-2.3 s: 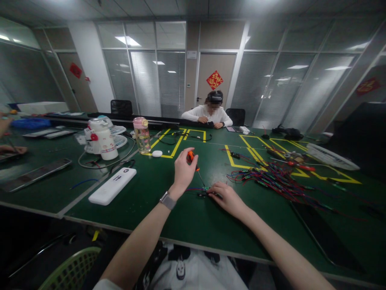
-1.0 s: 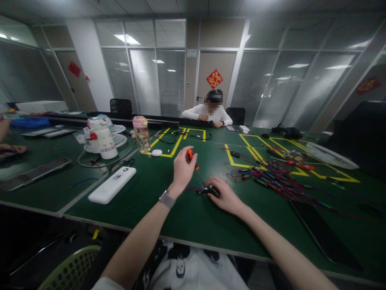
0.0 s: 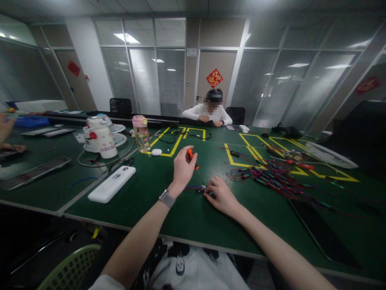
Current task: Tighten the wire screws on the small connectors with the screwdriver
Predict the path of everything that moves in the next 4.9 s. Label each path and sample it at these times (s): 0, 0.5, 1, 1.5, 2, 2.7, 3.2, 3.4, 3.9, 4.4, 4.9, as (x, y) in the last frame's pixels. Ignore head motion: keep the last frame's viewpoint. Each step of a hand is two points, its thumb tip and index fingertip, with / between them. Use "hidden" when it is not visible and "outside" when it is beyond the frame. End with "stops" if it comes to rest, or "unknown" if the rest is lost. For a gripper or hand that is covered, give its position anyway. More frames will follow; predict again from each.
small connector with red and blue wires: (204, 188) (204, 188) (204, 187) (204, 188) (205, 187) (205, 187) (206, 193) (206, 195) (207, 190) (211, 168) (220, 154)
right hand: (206, 193)/(205, 195) (205, 195)/(205, 196) (209, 189)/(207, 191) (207, 194)/(206, 197) (204, 201)/(203, 204) (211, 189)/(204, 189) (206, 196)/(203, 193) (207, 200)/(204, 194) (207, 194)/(204, 192) (211, 171)/(210, 170) (220, 156)/(222, 157)

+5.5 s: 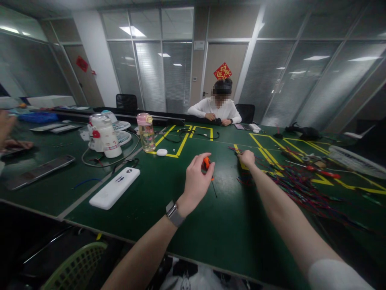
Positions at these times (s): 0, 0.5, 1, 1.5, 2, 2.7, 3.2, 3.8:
orange-handled screwdriver: (209, 171) (212, 173) (213, 174) (212, 173) (213, 173) (203, 166) (220, 177) (221, 177)
small connector with red and blue wires: hidden hidden hidden (254, 178) (278, 163) (218, 197) stops
left hand: (212, 164)/(212, 155) (215, 166)/(215, 157) (216, 167)/(216, 157) (216, 166)/(215, 157) (215, 166)/(215, 156) (205, 157)/(202, 148) (224, 171)/(225, 160) (226, 173)/(227, 161)
right hand: (237, 155)/(240, 156) (237, 154)/(241, 155) (259, 157)/(255, 158) (262, 183)/(255, 182) (279, 162)/(278, 159) (222, 201)/(213, 193) (226, 202)/(222, 200) (223, 202)/(220, 201)

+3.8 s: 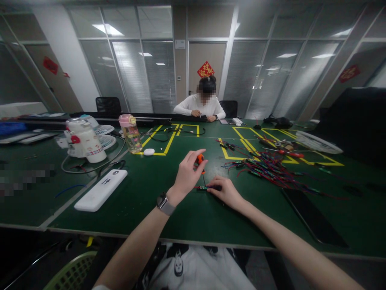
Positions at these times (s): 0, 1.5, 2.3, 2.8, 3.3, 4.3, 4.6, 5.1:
left hand: (205, 162)/(206, 151) (207, 163)/(212, 157) (206, 162)/(211, 154) (204, 159)/(212, 154) (206, 160)/(209, 154) (206, 161)/(207, 157) (203, 159)/(209, 150) (203, 158)/(208, 149)

